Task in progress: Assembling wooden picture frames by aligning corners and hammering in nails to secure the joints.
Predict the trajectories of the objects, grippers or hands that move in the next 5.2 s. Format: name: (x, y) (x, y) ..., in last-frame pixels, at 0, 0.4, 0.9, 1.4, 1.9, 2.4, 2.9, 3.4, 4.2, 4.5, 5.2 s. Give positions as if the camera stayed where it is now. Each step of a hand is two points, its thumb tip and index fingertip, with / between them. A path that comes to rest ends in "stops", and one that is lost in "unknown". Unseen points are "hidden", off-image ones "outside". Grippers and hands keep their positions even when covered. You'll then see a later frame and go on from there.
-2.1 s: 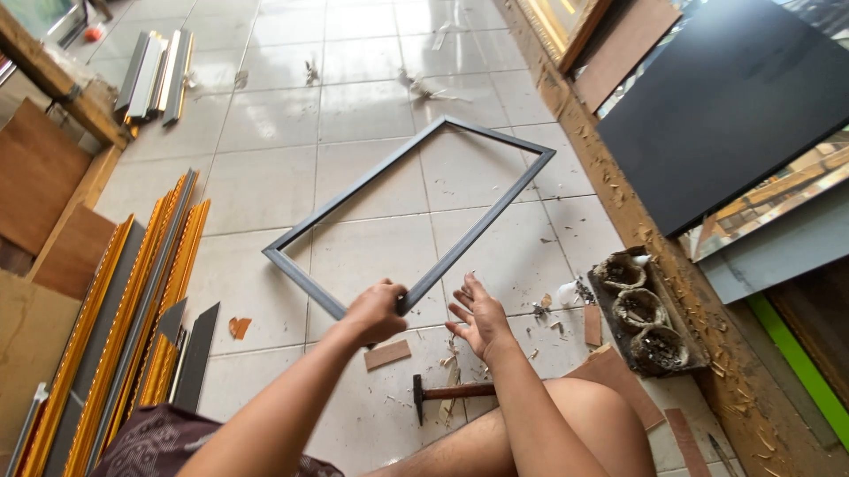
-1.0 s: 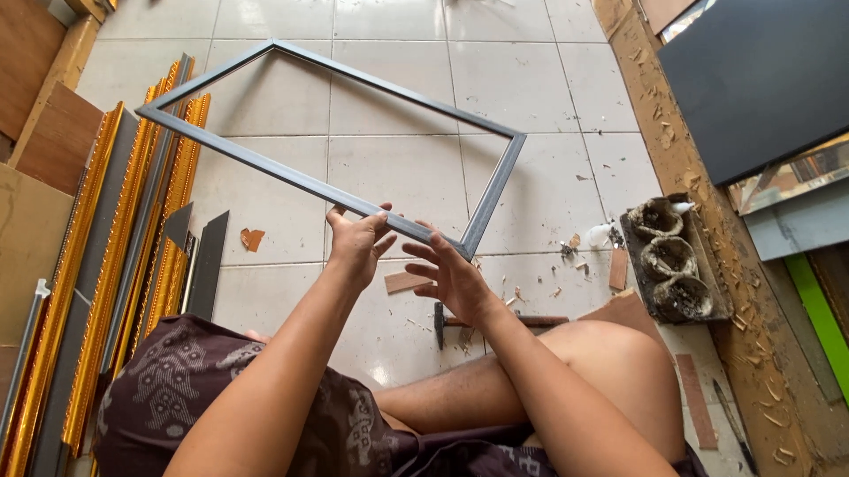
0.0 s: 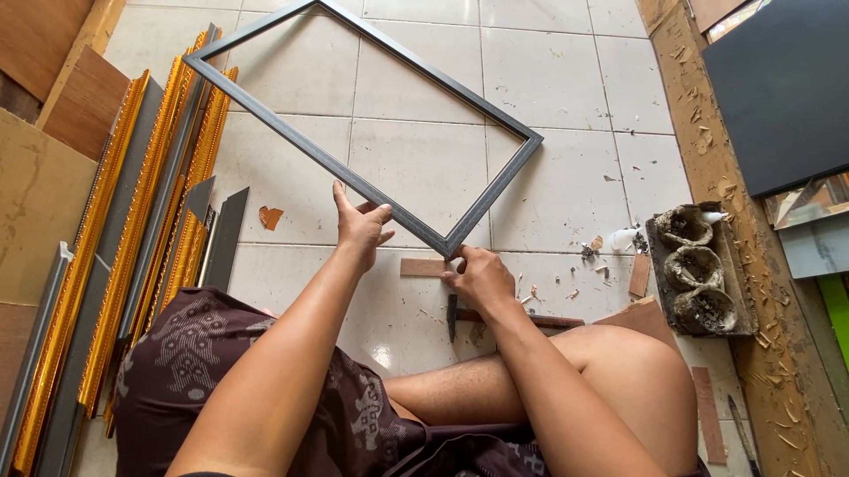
dark grey picture frame: (370, 125) (394, 128) (407, 120) stops
small flat wooden shim: (424, 268) (435, 259) (440, 258) (436, 263) (449, 265) (438, 268) stops
left hand: (385, 209)/(331, 184) (385, 226)/(340, 189) (403, 261)/(429, 235) (421, 253)/(427, 246) (430, 277)/(436, 269) (404, 276)/(412, 246) (412, 292)/(417, 285) (408, 304)/(426, 272) (415, 305)/(437, 268) (413, 309)/(439, 268) (406, 305)/(437, 268)
right hand: (448, 277)/(451, 265) (454, 279)/(458, 271) (452, 266)/(448, 253) (454, 270)/(457, 254) (466, 266)/(470, 252) (591, 250)/(588, 244) (577, 260)/(574, 259) (591, 265)/(587, 258) (580, 263)/(581, 266) (559, 236)/(560, 237) (451, 259)/(438, 234)

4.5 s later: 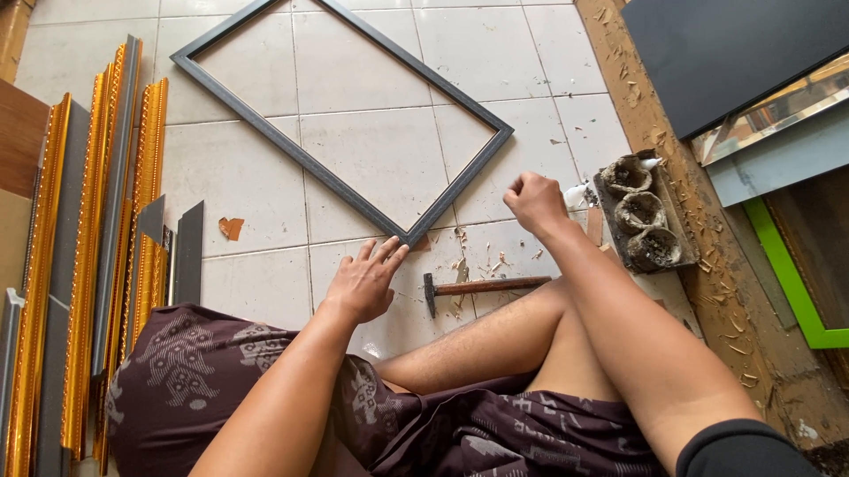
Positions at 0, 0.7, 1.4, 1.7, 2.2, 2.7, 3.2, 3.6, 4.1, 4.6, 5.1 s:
small hammer with wooden handle: (480, 286) (480, 286) (480, 286) (480, 286) (446, 242) (447, 240) (447, 238) (452, 246) (444, 233) (450, 245) (452, 248)
left hand: (385, 291)/(403, 248) (378, 289)/(402, 248) (379, 292)/(402, 250) (378, 291)/(400, 245) (389, 289)/(401, 244) (400, 294)/(400, 243) stops
right hand: (510, 198)/(511, 199) (412, 236)/(396, 214) (413, 237)/(401, 205) (432, 272)/(434, 254) (424, 231)/(427, 226) (421, 226)/(409, 210) (418, 225)/(405, 205) (421, 236)/(407, 216) (416, 220)/(409, 201) (417, 230)/(406, 218) (420, 236)/(407, 223)

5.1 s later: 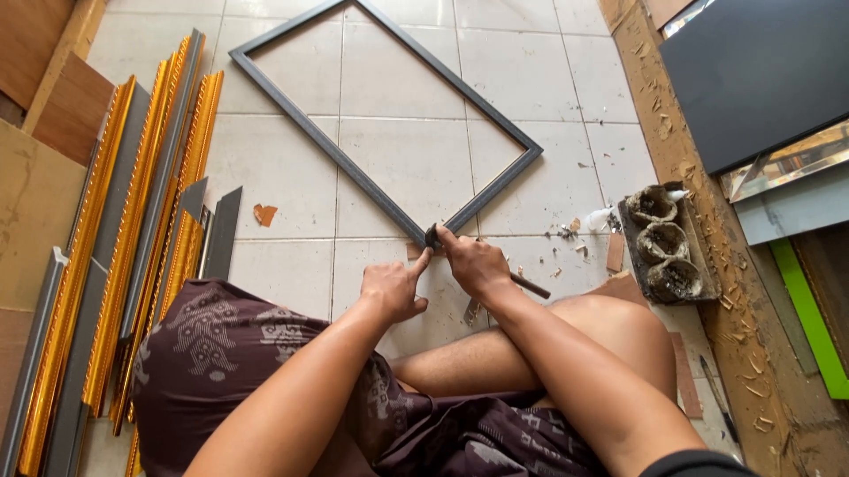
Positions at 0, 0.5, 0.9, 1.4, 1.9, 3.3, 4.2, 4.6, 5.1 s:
small hammer with wooden handle: (480, 261) (480, 265) (492, 268) (513, 288) (513, 288) (513, 288) (513, 288) (505, 283) (479, 262)
left hand: (423, 302)/(426, 253) (422, 302)/(425, 252) (419, 302)/(428, 252) (422, 298)/(428, 253) (416, 293)/(424, 251) (413, 300)/(417, 259) (417, 303)/(418, 260) (400, 290)/(420, 247) (408, 292)/(419, 248)
right hand: (450, 245)/(438, 231) (448, 248)/(441, 235) (469, 269)/(471, 264) (535, 236)/(532, 227) (553, 257)/(556, 245) (435, 247)/(430, 241) (440, 237)/(440, 227) (483, 292)/(479, 270) (442, 246)/(452, 248)

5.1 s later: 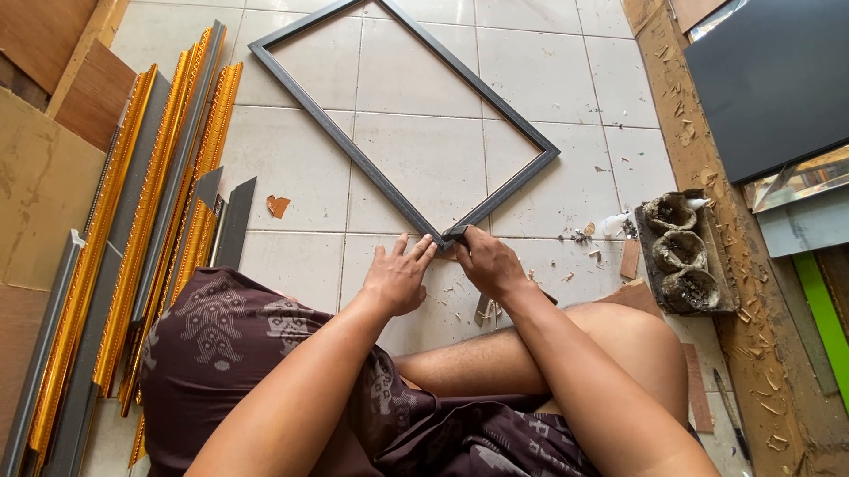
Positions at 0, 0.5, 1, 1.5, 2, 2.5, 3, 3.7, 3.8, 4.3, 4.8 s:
dark grey picture frame: (403, 113) (403, 113) (403, 113) (403, 113) (403, 113) (403, 113) (403, 113) (408, 111) (411, 112) (410, 116) (445, 126)
small hammer with wooden handle: (491, 262) (492, 267) (486, 253) (490, 267) (484, 252) (490, 270) (489, 268) (490, 305) stops
left hand: (417, 289)/(430, 245) (412, 288)/(431, 248) (414, 290)/(431, 248) (417, 291)/(427, 256) (421, 292)/(426, 259) (429, 296)/(426, 258) (429, 293)/(427, 256) (423, 280)/(433, 260) (427, 270)/(431, 251) (401, 216)/(382, 215) (373, 205)/(356, 193)
right hand: (454, 244)/(464, 247) (451, 246)/(459, 247) (453, 230)/(458, 238) (449, 249)/(458, 247) (452, 232)/(460, 239) (449, 249)/(459, 248) (450, 250)/(460, 248) (470, 246)/(452, 218) (466, 246)/(446, 223) (431, 236)/(426, 215) (591, 199)/(567, 197)

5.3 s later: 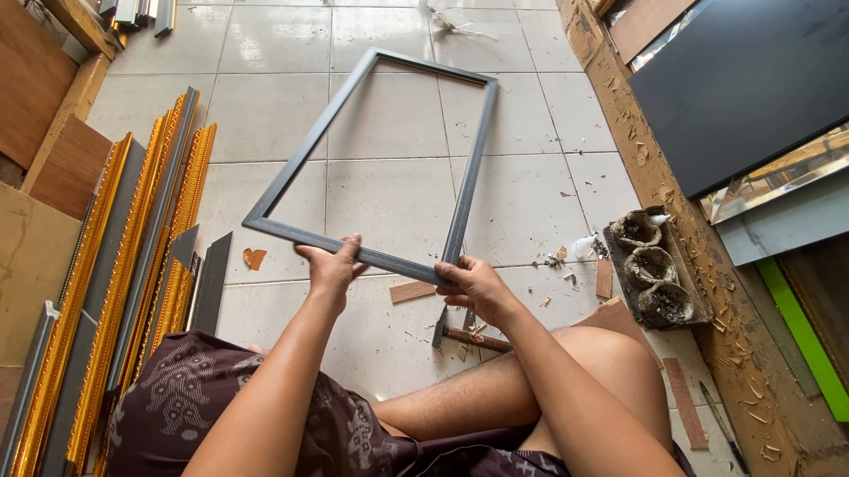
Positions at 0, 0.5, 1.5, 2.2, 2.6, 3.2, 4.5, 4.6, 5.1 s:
dark grey picture frame: (385, 166) (418, 165) (424, 162) stops
left hand: (355, 239)/(303, 240) (378, 262)/(342, 247) (389, 319)/(400, 273) (405, 319)/(412, 292) (406, 317)/(413, 293) (408, 317)/(415, 292) (409, 322)/(414, 290) stops
right hand: (436, 263)/(445, 272) (431, 266)/(422, 281) (431, 292)/(431, 282) (529, 241)/(525, 236) (556, 265)/(553, 256) (552, 261)/(549, 259) (528, 250)/(531, 245) (502, 254)/(504, 249) (434, 277)/(423, 268)

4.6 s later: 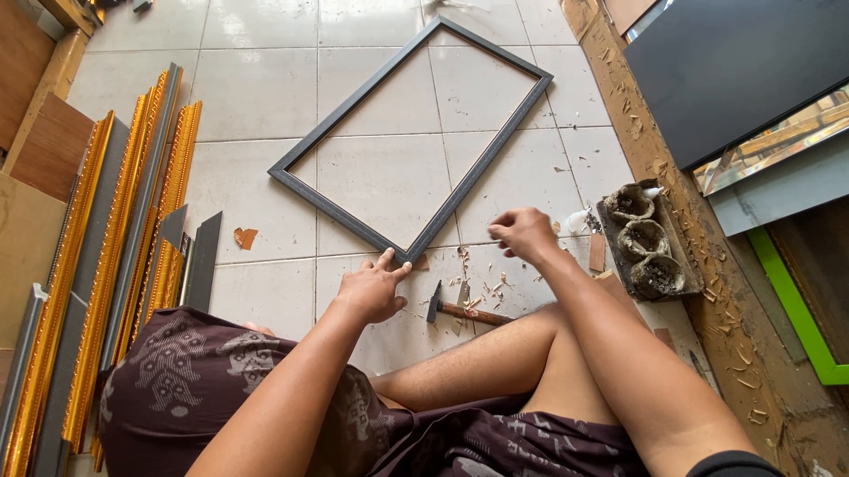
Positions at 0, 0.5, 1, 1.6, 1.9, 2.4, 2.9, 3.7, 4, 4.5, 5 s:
left hand: (401, 301)/(406, 269) (401, 304)/(405, 268) (404, 308)/(404, 269) (396, 253)/(400, 244) (397, 251)/(403, 241) (407, 251)/(407, 241) (411, 249)/(409, 235) (417, 250)/(417, 236) (417, 249)/(414, 234) (393, 231)/(400, 225) (391, 294)/(395, 299)
right hand: (493, 232)/(495, 227) (426, 256)/(414, 247) (414, 258)/(406, 229) (404, 251)/(410, 217) (403, 247)/(408, 219) (406, 240)/(405, 225) (412, 239)/(406, 226) (420, 240)/(405, 226) (421, 241)/(413, 226) (419, 234)/(417, 228) (411, 257)/(398, 243)

